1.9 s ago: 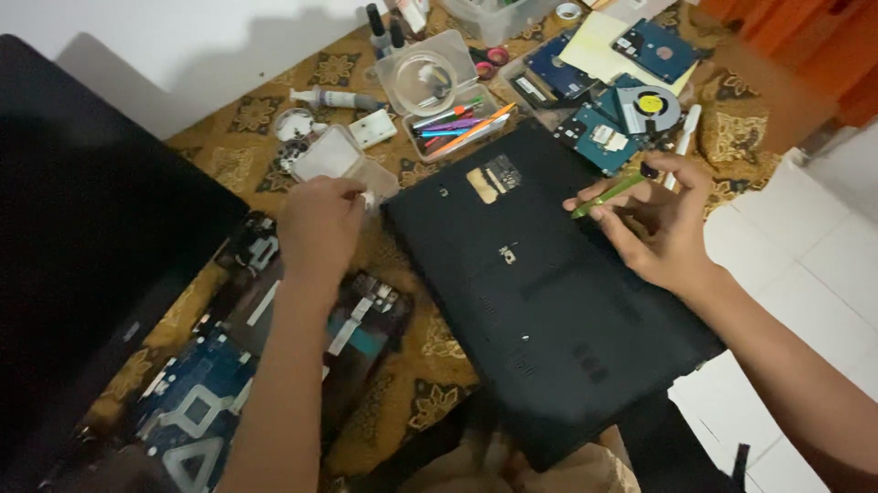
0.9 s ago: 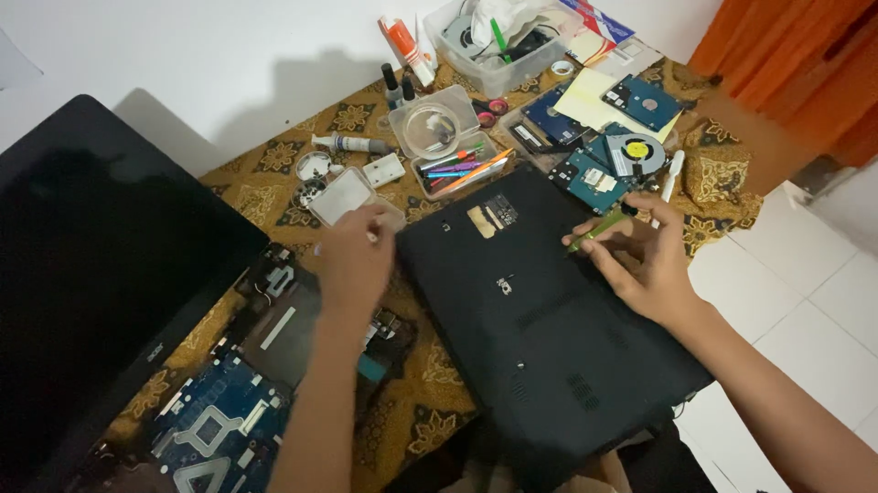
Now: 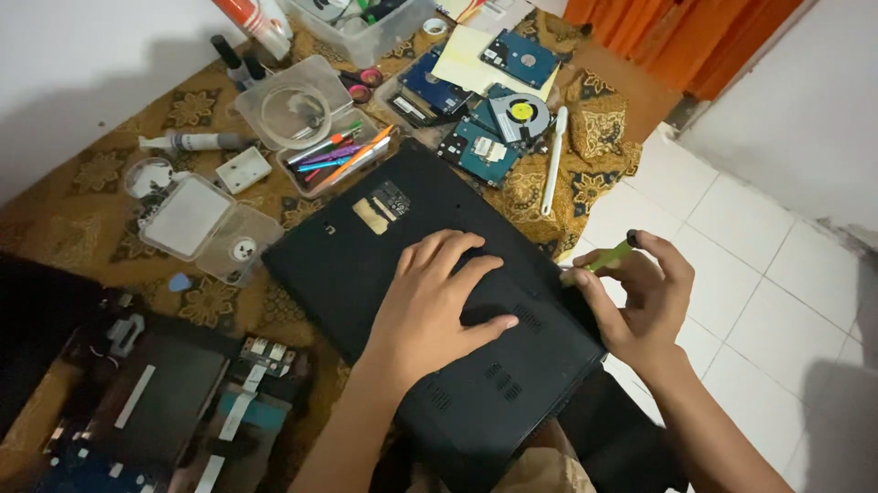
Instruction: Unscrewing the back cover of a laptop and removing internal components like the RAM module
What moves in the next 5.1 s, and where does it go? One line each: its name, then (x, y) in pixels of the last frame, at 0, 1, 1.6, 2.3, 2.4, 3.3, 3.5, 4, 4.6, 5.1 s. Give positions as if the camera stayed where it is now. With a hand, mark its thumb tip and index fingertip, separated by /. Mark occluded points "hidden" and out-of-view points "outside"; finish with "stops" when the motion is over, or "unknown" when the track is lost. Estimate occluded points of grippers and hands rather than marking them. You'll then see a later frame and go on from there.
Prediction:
green precision screwdriver: (601, 259) (625, 289) (598, 299) (604, 277) (607, 277) (607, 289) stops
right hand: (584, 278)/(636, 240) (596, 301)/(669, 285) (592, 323)/(615, 293) (606, 300)/(631, 255) (600, 304)/(633, 258) (603, 306)/(636, 279) (593, 307)/(635, 275) (592, 309)/(631, 270) (589, 309)/(627, 273) (589, 316)/(630, 278)

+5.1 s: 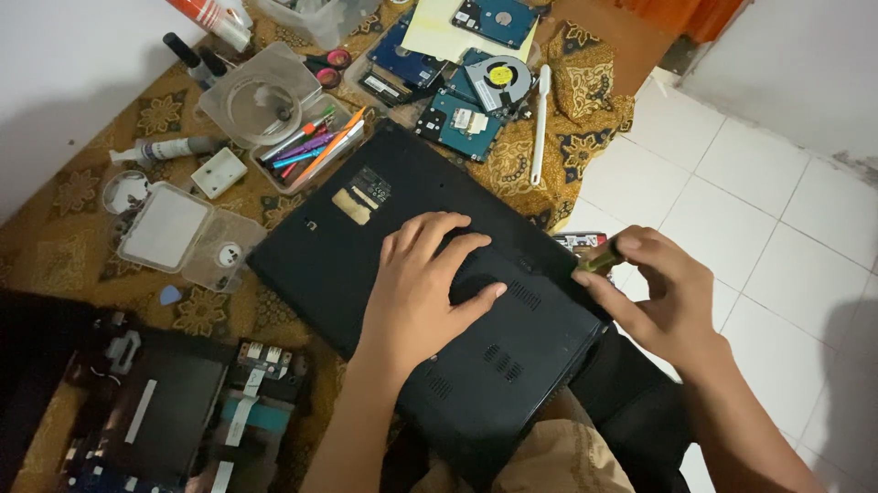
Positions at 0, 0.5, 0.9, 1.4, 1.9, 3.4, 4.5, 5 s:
green precision screwdriver: (601, 257) (601, 258) (602, 261) (596, 263) (592, 261) (610, 250) (611, 242) (617, 243)
left hand: (497, 284)/(485, 244) (497, 284)/(485, 244) (495, 283)/(486, 243) (494, 286)/(485, 244) (493, 284)/(483, 246) (524, 323)/(533, 291) (537, 330)/(547, 280) (532, 325)/(544, 280)
right hand: (587, 287)/(624, 243) (588, 284)/(622, 244) (601, 288)/(621, 248) (593, 289)/(618, 249) (590, 284)/(615, 246) (598, 282)/(645, 239) (598, 273)/(646, 220) (600, 279)/(654, 223)

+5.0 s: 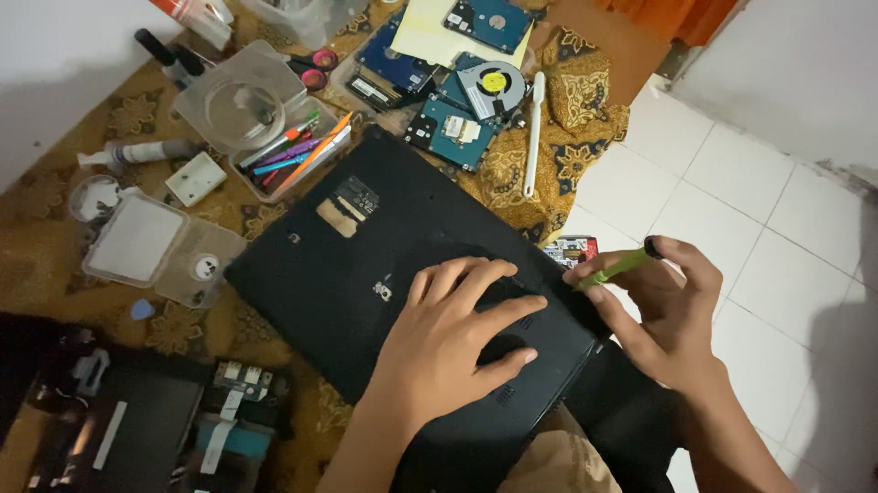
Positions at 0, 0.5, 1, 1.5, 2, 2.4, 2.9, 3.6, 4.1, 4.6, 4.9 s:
green precision screwdriver: (615, 267) (603, 279) (605, 287) (606, 277) (599, 278) (600, 281) (603, 275) (632, 262) (611, 262) (558, 271) (544, 270)
left hand: (525, 349)/(538, 302) (522, 344)/(532, 302) (523, 343)/(533, 302) (518, 340)/(525, 304) (517, 341)/(525, 304) (523, 352)/(542, 310) (523, 347)/(540, 307) (520, 345)/(531, 301) (524, 342)/(521, 288) (498, 333)/(493, 311) (440, 319)/(442, 318)
right hand: (596, 302)/(654, 249) (595, 307)/(627, 268) (586, 324)/(640, 281) (601, 301)/(639, 260) (588, 305)/(630, 261) (596, 306)/(633, 273) (595, 299)/(638, 262) (609, 294)/(682, 241) (588, 290)/(664, 218) (538, 299)/(601, 223) (526, 297)/(592, 221)

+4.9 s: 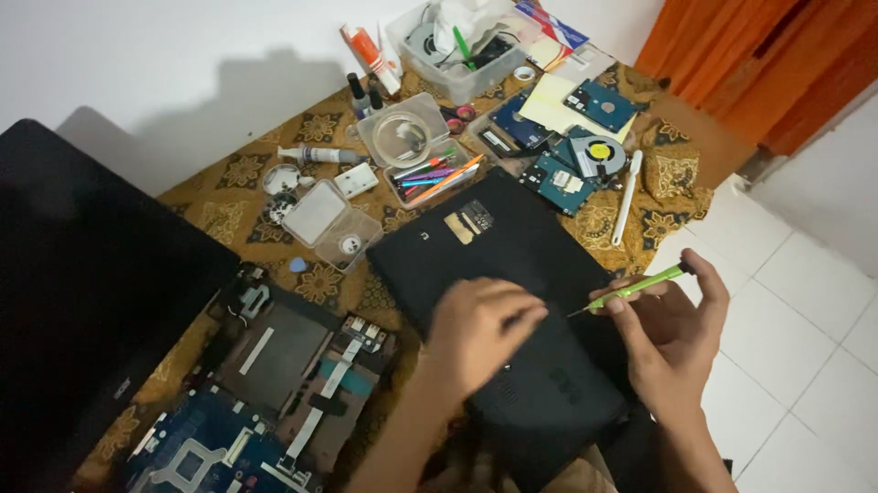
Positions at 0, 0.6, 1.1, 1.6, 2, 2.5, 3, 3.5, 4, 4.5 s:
green precision screwdriver: (634, 288) (639, 302) (641, 301) (591, 334) (544, 363) (598, 357) (523, 358) (511, 355) (476, 367) (490, 372)
left hand: (540, 311)/(541, 311) (345, 236)/(341, 239) (334, 238)/(333, 228) (452, 341)/(449, 322) (432, 380)/(468, 356) (437, 383)/(473, 369) (439, 394)/(485, 392) (458, 395)/(489, 393) (466, 394)/(490, 390) (440, 388)/(477, 379)
right hand: (615, 307)/(680, 256) (621, 321)/(679, 271) (624, 321)/(683, 271) (577, 361)/(626, 292) (539, 387)/(567, 327) (585, 378)/(630, 317) (518, 384)/(539, 327) (512, 383)/(525, 327) (491, 384)/(475, 357) (510, 391)/(491, 365)

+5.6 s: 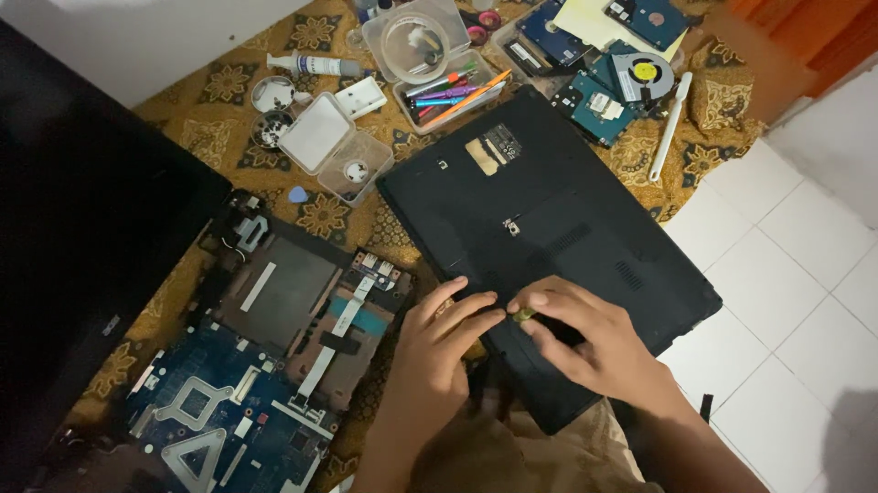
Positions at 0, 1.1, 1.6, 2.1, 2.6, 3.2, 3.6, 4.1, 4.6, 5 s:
green precision screwdriver: (524, 312) (527, 313) (525, 312) (525, 311) (521, 317) (529, 313) (543, 301) (567, 286) (580, 280) (584, 263)
left hand: (447, 342)/(503, 316) (461, 344)/(507, 326) (480, 333)/(511, 330) (469, 336)/(511, 328) (460, 337)/(504, 325) (458, 338)/(504, 323) (460, 333)/(504, 323) (510, 336)/(509, 307) (519, 317)/(515, 313) (349, 171)/(351, 159)
right hand: (532, 331)/(528, 293) (540, 333)/(535, 298) (532, 333)/(530, 287) (523, 333)/(526, 293) (524, 338)/(520, 309) (531, 332)/(533, 292) (545, 321)/(558, 272) (561, 308)/(602, 247) (571, 304)/(617, 241) (574, 282)/(620, 222)

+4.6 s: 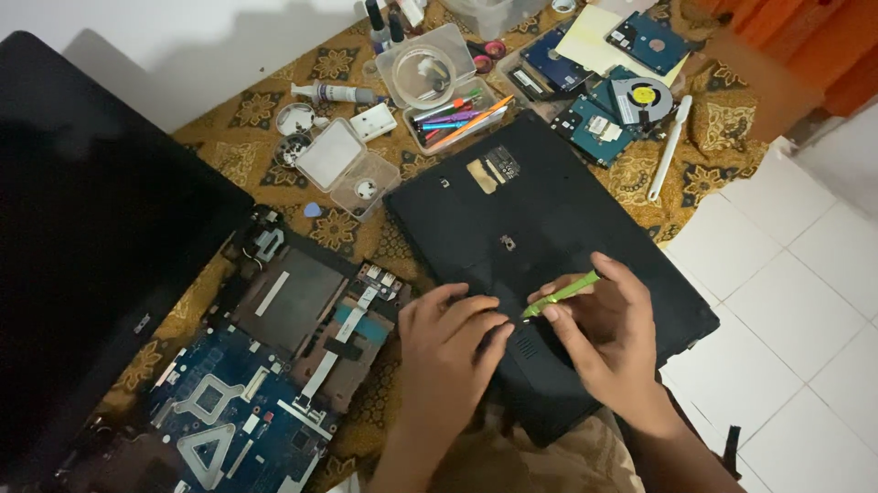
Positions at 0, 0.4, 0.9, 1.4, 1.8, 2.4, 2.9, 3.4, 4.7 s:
green precision screwdriver: (561, 293) (567, 278) (564, 276) (563, 275) (568, 276) (658, 291) (712, 313) (712, 321) (713, 301)
black laptop back cover panel: (569, 312) (569, 312) (569, 312) (569, 312) (569, 312) (569, 312) (570, 311) (569, 303) (578, 286)
left hand: (507, 327)/(503, 324) (355, 188)/(357, 178) (355, 172)/(338, 172) (356, 189)/(352, 182) (337, 176)/(336, 169) (455, 291)/(453, 266) (495, 275)/(460, 269) (501, 267)/(464, 265) (501, 228)/(491, 225)
right hand: (554, 316)/(593, 256) (558, 295)/(600, 238) (553, 290)/(596, 231) (556, 290)/(597, 228) (559, 290)/(604, 225) (660, 306)/(655, 266) (700, 323)/(687, 306) (696, 321)/(685, 312) (670, 309)/(670, 302)

